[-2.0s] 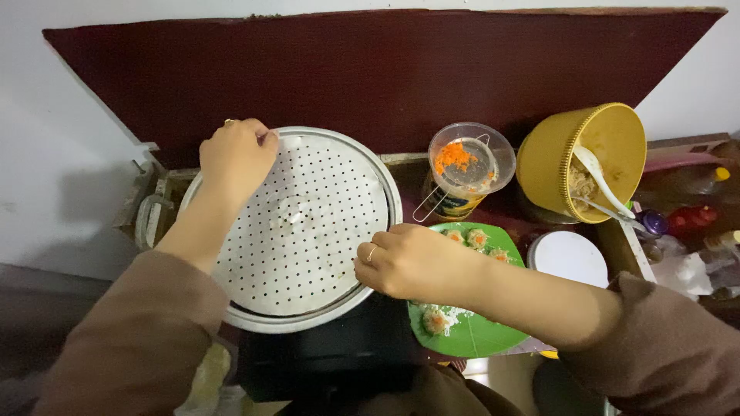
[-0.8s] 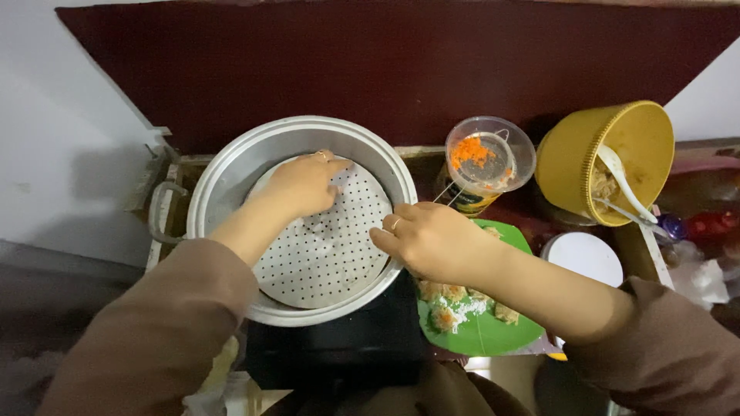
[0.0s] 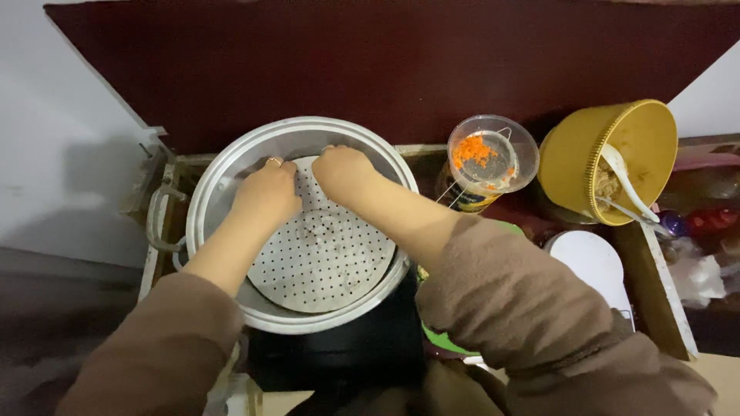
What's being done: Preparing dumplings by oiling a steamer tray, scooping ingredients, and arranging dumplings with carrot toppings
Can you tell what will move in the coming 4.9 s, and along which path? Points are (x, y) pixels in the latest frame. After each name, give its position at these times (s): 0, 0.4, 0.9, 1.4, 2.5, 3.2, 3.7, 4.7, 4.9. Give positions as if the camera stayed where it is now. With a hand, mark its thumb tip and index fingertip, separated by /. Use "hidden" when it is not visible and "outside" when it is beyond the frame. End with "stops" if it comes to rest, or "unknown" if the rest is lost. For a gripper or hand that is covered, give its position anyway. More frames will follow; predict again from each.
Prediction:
perforated metal steamer tray: (318, 235) (317, 241) (319, 236) (320, 235) (318, 242) (311, 237) (305, 225) (319, 238) (320, 237)
left hand: (297, 195)/(287, 176) (293, 181)/(293, 167) (276, 179)/(287, 169) (290, 294)/(295, 229) (289, 309)/(307, 255) (293, 303)/(314, 262) (285, 242)/(284, 212) (266, 298)/(269, 253) (275, 300)/(284, 251)
right hand: (333, 166)/(332, 177) (328, 173)/(329, 179) (346, 219)/(337, 204) (336, 302)/(340, 264) (338, 197)/(336, 188) (337, 187)/(342, 193) (309, 256)/(324, 216) (342, 205)/(353, 206) (339, 199)/(347, 201)

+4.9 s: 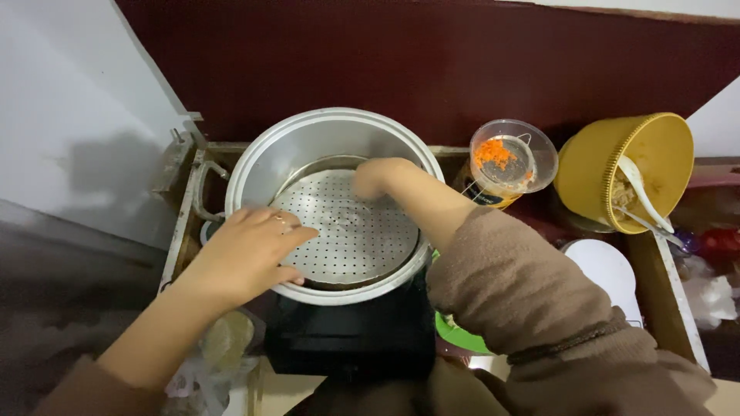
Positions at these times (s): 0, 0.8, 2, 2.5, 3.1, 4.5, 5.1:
perforated metal steamer tray: (342, 225) (341, 205) (335, 215) (321, 211) (330, 215) (340, 213) (343, 207)
left hand: (299, 280)/(309, 235) (304, 236)/(308, 192) (343, 141)/(327, 140) (325, 108)/(322, 122) (341, 140)/(334, 118) (344, 113)/(337, 140) (353, 107)/(338, 122)
right hand: (362, 192)/(369, 195) (330, 196)/(348, 194) (324, 297)/(353, 307) (346, 237)/(362, 241) (326, 309)/(351, 313) (351, 280)/(333, 296) (346, 302)/(344, 273)

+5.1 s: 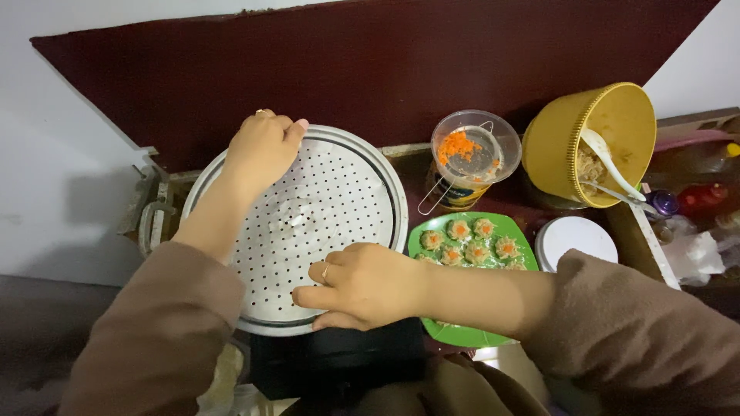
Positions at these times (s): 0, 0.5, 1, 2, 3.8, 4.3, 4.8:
perforated metal steamer tray: (301, 228) (309, 243) (310, 240) (308, 238) stops
left hand: (301, 122)/(291, 138) (290, 159)/(281, 163) (286, 316)/(275, 267) (268, 305)/(262, 232) unknown
right hand: (311, 328)/(305, 298) (334, 320)/(351, 291) (332, 319)/(364, 294) (374, 241)/(365, 234) (544, 303)/(537, 287) (519, 226)/(516, 228) (520, 218)/(520, 221)

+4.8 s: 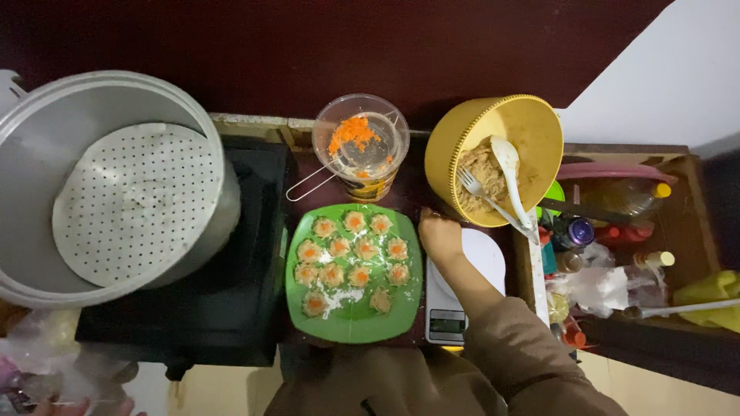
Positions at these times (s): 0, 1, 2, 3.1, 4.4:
wooden-handled basting brush: hidden (455, 249) (572, 335) (676, 397) (682, 280)
yellow mixing bowl of filling: (496, 161) (496, 161) (494, 161) (498, 274) (516, 289)
left hand: (57, 398)/(51, 354) (430, 247)/(430, 241) (466, 182)/(414, 152) (438, 292)/(439, 270) (474, 219)/(446, 175)
right hand: (428, 217)/(427, 220) (482, 262)/(480, 271) (545, 341)/(520, 343) (640, 385)/(605, 369) (659, 279)/(629, 279)

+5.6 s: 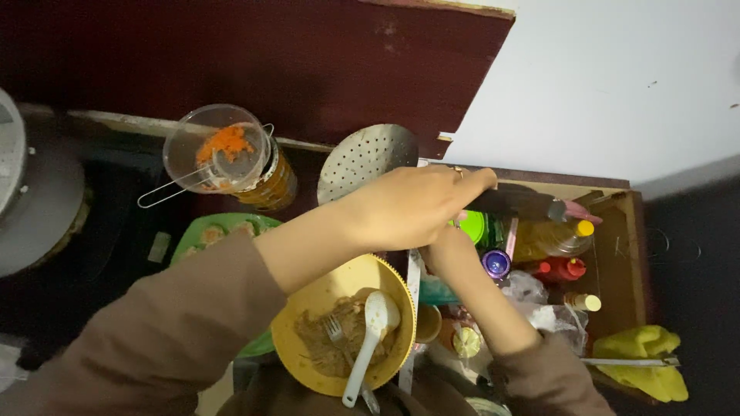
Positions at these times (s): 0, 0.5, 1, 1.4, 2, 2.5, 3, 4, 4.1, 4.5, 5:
wooden-handled basting brush: hidden hidden (445, 237) (448, 238) (453, 240) (509, 191) (455, 167) (356, 126) (306, 119) (86, 139) outside
metal skimmer with black handle: (370, 168) (363, 164) (368, 170) (373, 173) (372, 173) (354, 184) (367, 198) (350, 211) stops
left hand: (459, 212)/(481, 175) (451, 208)/(476, 169) (454, 216)/(479, 177) (463, 220)/(486, 185) (457, 213)/(477, 183) (442, 221)/(472, 198) (462, 237)/(478, 229) (160, 368)/(176, 337) (135, 372)/(158, 341) (19, 389)/(44, 364) outside
right hand: (429, 249)/(440, 235) (432, 221)/(437, 223) (446, 218)/(440, 226) (438, 245)/(440, 237) (458, 233)/(450, 237) (536, 209)/(525, 209) (482, 169)/(473, 173) (386, 135)/(385, 146) (334, 128)/(334, 133) (84, 132)/(106, 150) outside

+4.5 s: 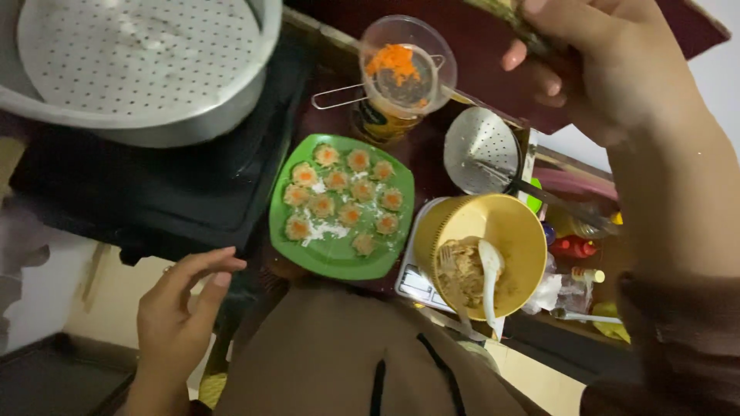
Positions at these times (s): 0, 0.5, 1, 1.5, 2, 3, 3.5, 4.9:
wooden-handled basting brush: (515, 21) outside outside outside outside (235, 6) (228, 75) (534, 189)
left hand: (224, 272)/(231, 251) (31, 197)/(26, 173) (106, 133)/(82, 113) (103, 138)/(74, 114) (118, 136)/(83, 113) (108, 135)/(90, 119) (102, 137)/(88, 118) (415, 267)/(394, 239)
right hand: (529, 14)/(537, 40) outside outside outside outside (269, 16)/(230, 23) (276, 60)/(276, 67) (544, 210)/(544, 197)

